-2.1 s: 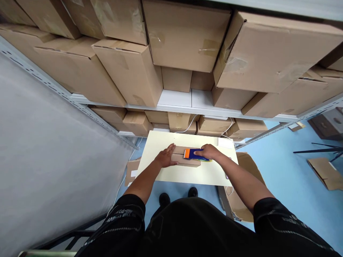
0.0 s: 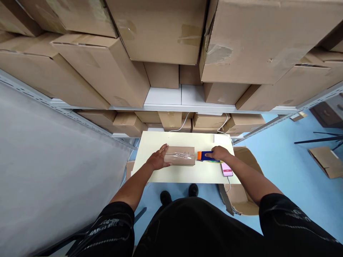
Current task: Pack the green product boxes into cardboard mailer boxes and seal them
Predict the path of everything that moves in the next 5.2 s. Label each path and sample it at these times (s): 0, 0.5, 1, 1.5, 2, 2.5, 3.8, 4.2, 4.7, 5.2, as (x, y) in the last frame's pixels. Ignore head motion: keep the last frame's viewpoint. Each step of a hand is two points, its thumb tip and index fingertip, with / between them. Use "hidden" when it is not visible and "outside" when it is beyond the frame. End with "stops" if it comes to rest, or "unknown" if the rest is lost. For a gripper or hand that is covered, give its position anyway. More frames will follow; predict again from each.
blue and orange tape dispenser: (208, 156) (205, 154) (205, 156) (207, 159) (205, 156) (205, 158) (204, 156) (202, 155) (198, 167) (201, 175)
left hand: (171, 164)/(169, 146) (171, 164)/(168, 146) (171, 164)/(169, 145) (171, 164)/(169, 146) (171, 165)/(169, 146) (164, 166)/(164, 154) (158, 160)/(157, 158) (169, 157)/(171, 154) (196, 156)/(196, 156) (198, 161)/(196, 160)
right hand: (205, 157)/(212, 156) (199, 153)/(207, 152) (199, 151)/(206, 152) (203, 156)/(210, 158) (201, 161)/(204, 161) (196, 168)/(196, 155) (199, 162)/(202, 159) (202, 163)/(203, 163) (201, 176)/(201, 174) (202, 175)/(201, 179)

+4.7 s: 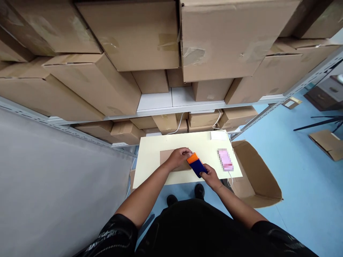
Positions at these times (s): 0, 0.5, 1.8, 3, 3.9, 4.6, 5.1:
blue and orange tape dispenser: (197, 165) (200, 172) (195, 184) hidden (192, 161) (188, 186) (193, 168)
left hand: (192, 154)/(192, 154) (196, 159)/(194, 159) (190, 155)/(191, 154) (161, 175)/(170, 160) (177, 173)/(172, 156) (181, 171)/(172, 155) (171, 171)/(175, 159)
right hand: (201, 173)/(200, 171) (201, 172)/(201, 176) (197, 179)/(193, 185) unknown

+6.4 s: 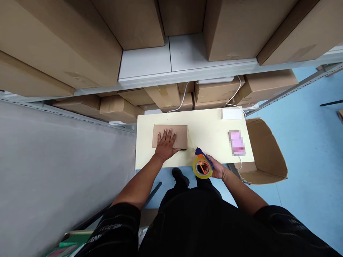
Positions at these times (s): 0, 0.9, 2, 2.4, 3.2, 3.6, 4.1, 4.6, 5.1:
blue and orange tape dispenser: (203, 164) (185, 164) (188, 144) (191, 163) (187, 167) (194, 159) (201, 143) (199, 153) (195, 150)
left hand: (179, 149)/(176, 134) (179, 149)/(176, 133) (171, 155)/(173, 140) (173, 153)/(173, 139) (171, 161)/(173, 142) (168, 156)/(173, 141) (176, 150)/(178, 137) (173, 147)/(176, 136) (182, 148)/(180, 136)
right hand: (205, 156)/(199, 163) (187, 154)/(182, 160) (189, 135)/(185, 144) (192, 153)/(187, 161) (187, 158)/(183, 164) (192, 148)/(191, 157) (199, 135)/(199, 143) (201, 145)/(196, 152) unknown

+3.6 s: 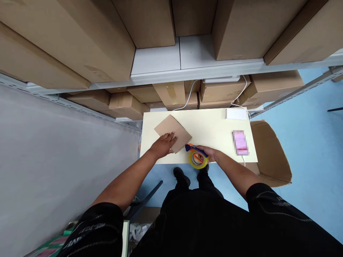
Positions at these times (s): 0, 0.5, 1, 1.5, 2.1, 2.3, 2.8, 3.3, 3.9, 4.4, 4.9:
small brown cardboard mailer box: (173, 133) (177, 132) (176, 132) (181, 133) (176, 131) (175, 131) (175, 130) (180, 134) (174, 131) stops
blue and orange tape dispenser: (197, 156) (205, 141) (202, 151) (198, 148) (194, 144) (196, 141) (197, 162) (194, 161) (201, 143) (198, 164) (183, 162)
left hand: (172, 152)/(177, 138) (180, 146)/(182, 134) (177, 144)/(180, 133) (186, 144)/(184, 133) (176, 149)/(181, 136) (179, 148)/(181, 133) (182, 146)/(181, 132) (186, 149)/(183, 136) (185, 142)/(185, 128) stops
right hand: (196, 146)/(194, 154) (203, 133)/(203, 141) (204, 143)/(199, 150) unknown

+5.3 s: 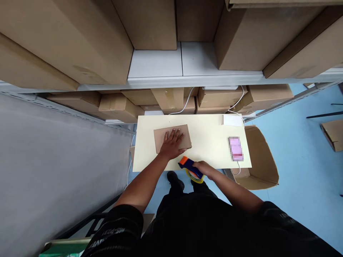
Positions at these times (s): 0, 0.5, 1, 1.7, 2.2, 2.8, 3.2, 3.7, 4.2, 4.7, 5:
small brown cardboard mailer box: (173, 138) (172, 139) (172, 139) (174, 142) (176, 145) (176, 146) (175, 142) stops
blue and orange tape dispenser: (192, 169) (213, 147) stops
left hand: (185, 149)/(184, 134) (182, 150)/(183, 135) (159, 153)/(152, 141) (163, 157)/(159, 145) (161, 160)/(159, 147) (163, 157)/(160, 145) (156, 155)/(156, 146) (167, 143)/(170, 136) (203, 130)/(204, 128) (215, 126)/(216, 126) (220, 123)/(221, 123)
right hand: (191, 164)/(193, 169) (206, 153)/(208, 150) (189, 153)/(191, 141) (189, 154)/(189, 146) unknown

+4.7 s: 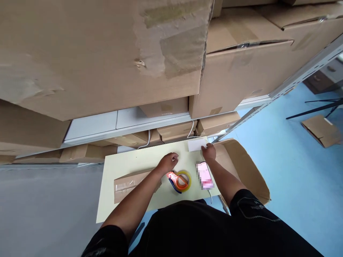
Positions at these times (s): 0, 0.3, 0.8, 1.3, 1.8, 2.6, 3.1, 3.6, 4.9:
white shipping label: (197, 145) (196, 145) (196, 145) (196, 145) (197, 145) (204, 144) (210, 142) (211, 144) (154, 162)
left hand: (177, 159)/(179, 158) (184, 154)/(186, 153) (190, 148)/(188, 149) (190, 147)/(188, 149) (189, 145)/(190, 148) (198, 152)/(199, 145) (198, 152)/(202, 142) (197, 152)/(202, 142) (136, 162)/(139, 165)
right hand: (203, 146)/(205, 146) (204, 146)/(205, 148) (205, 147)/(205, 150) (204, 148)/(205, 148) (203, 149)/(203, 146) (208, 143)/(208, 145) (215, 142)/(217, 147) (218, 143)/(219, 146) (165, 161)/(167, 161)

